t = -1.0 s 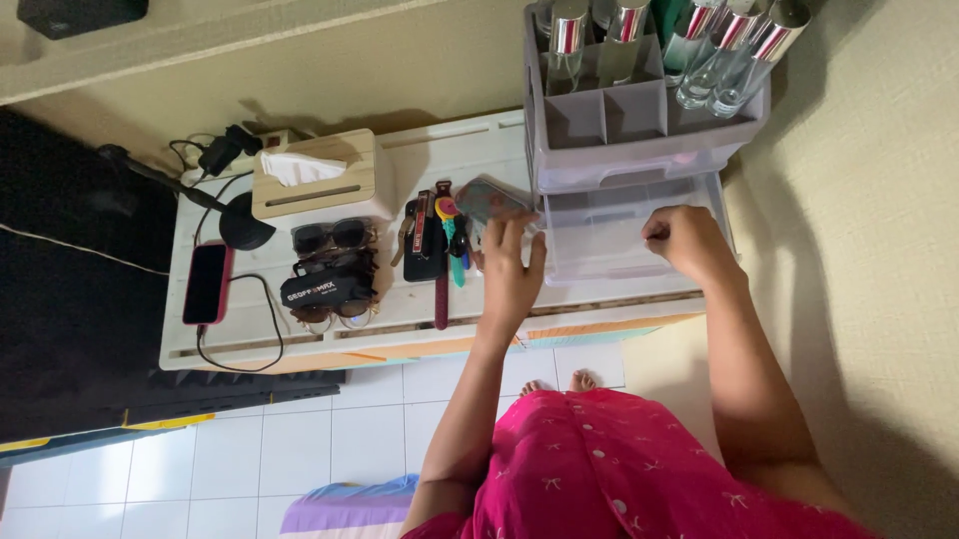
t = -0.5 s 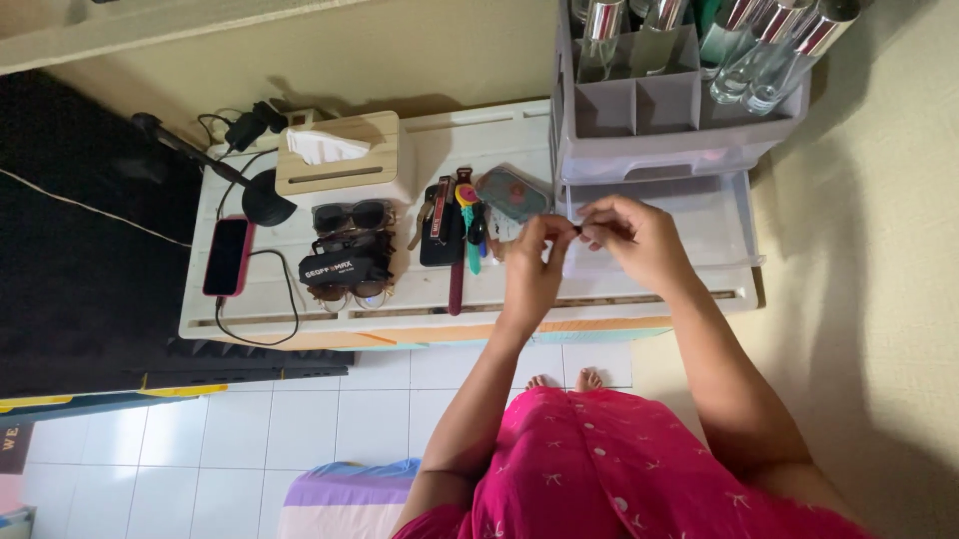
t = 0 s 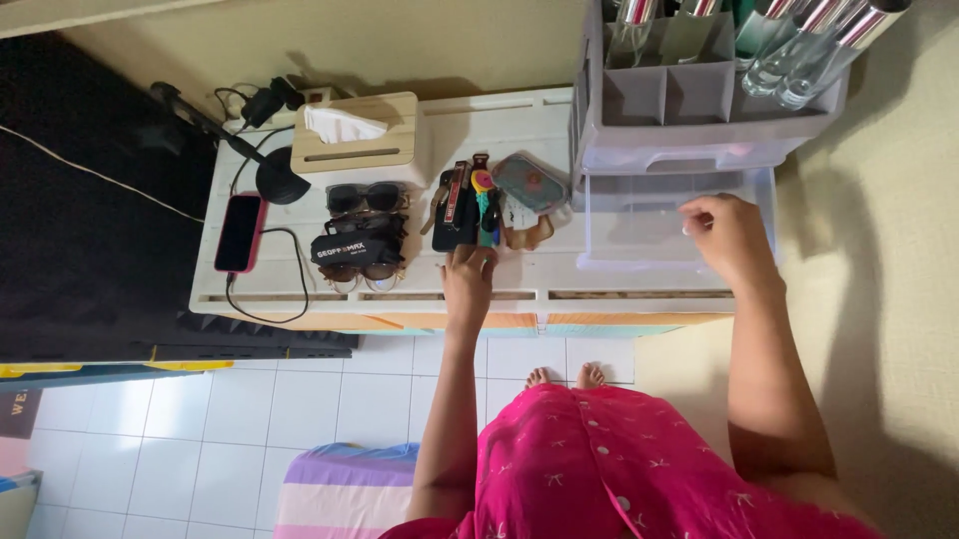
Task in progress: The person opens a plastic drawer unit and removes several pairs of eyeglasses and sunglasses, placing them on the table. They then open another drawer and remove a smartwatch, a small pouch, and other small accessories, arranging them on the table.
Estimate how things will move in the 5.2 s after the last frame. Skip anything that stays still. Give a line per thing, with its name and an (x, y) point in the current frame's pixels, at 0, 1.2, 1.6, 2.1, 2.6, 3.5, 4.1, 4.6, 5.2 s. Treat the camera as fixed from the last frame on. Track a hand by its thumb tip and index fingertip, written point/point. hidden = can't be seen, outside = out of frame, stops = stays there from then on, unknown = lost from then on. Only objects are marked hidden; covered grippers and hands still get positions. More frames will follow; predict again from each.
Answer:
translucent plastic drawer: (674, 225) (679, 219) (673, 216) (664, 191) (670, 189) (683, 227) (685, 223) (681, 227) (671, 222)
left hand: (495, 262)/(492, 261) (509, 269)/(507, 272) (508, 258)/(504, 258) (594, 216)/(572, 185) (616, 187)/(578, 152) (607, 220)/(584, 200) (593, 182)/(622, 197) (593, 193)/(566, 193) (588, 209)/(580, 180)
right hand: (690, 223)/(685, 212) (650, 283)/(649, 260) (673, 266)/(678, 258) (672, 187)/(689, 186) (696, 172)/(694, 161) (693, 263)/(703, 276) (694, 263)/(692, 261) (747, 239)/(805, 206) (756, 196)/(765, 175)

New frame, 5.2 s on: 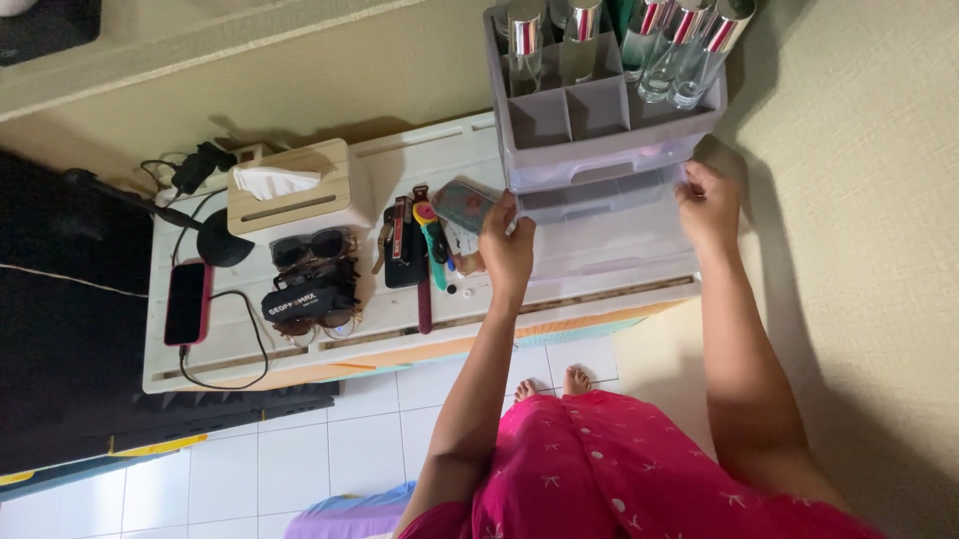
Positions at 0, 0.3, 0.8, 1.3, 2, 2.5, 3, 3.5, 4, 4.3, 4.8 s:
translucent plastic drawer: (602, 225) (604, 225) (614, 244) (632, 262) (618, 285) (607, 265) (613, 252) (622, 239) (616, 231) (605, 217) (602, 193)
left hand: (521, 224)/(509, 199) (525, 223)/(502, 189) (532, 249)/(513, 204) (511, 273)/(517, 245) (480, 275)/(514, 246) (546, 315)/(510, 246) (562, 323)/(518, 252) (568, 312)/(524, 236) (565, 298)/(523, 231) (551, 267)/(515, 213) (539, 228)/(496, 184)
right hand: (677, 187)/(681, 167) (679, 185)/(685, 159) (682, 219)/(684, 183) (670, 319)/(705, 258) (669, 326)/(713, 258) (687, 251)/(689, 238) (708, 244)/(694, 220) (717, 238)/(703, 205) (708, 220)/(697, 191) (697, 191)/(703, 178) (646, 203)/(691, 173)

